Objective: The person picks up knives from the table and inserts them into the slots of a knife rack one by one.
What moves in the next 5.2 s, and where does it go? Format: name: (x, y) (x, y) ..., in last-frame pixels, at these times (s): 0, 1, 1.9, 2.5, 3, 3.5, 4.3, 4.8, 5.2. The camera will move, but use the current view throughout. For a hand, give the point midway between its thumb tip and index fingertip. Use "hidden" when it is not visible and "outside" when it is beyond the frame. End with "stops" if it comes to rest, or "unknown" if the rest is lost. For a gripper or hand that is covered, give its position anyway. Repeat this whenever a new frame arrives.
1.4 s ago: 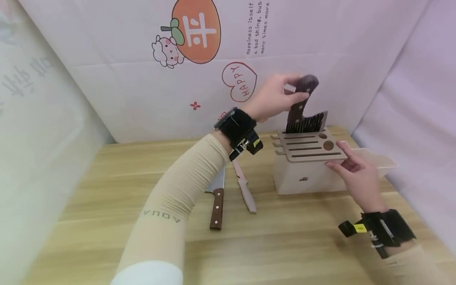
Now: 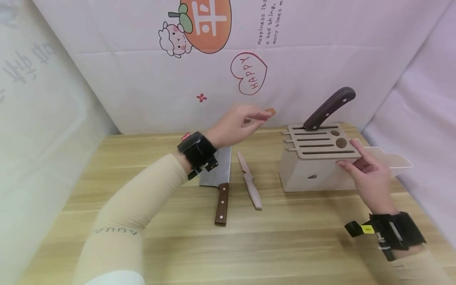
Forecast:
small pale pink knife: (249, 180) (249, 180) (252, 178) (252, 170) (242, 171) (239, 129) (293, 92) (342, 102) (344, 114)
left hand: (273, 121) (258, 193) (261, 197) (263, 192) (254, 178) (245, 123) (288, 60) (349, 75) (361, 89)

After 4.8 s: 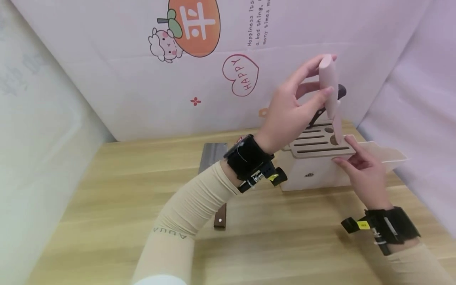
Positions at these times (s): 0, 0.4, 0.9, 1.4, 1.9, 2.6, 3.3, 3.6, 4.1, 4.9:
small pale pink knife: (332, 99) (336, 111) (361, 125) (338, 134) stops
steel cleaver with brown wooden handle: (214, 157) (214, 157) (214, 157) (214, 157) (214, 157) (214, 157) (220, 176) (219, 174) (220, 166) hidden
left hand: (336, 73) (349, 86) (355, 110) (322, 116) (279, 136) (229, 217) (233, 213) (231, 211) (230, 196) unknown

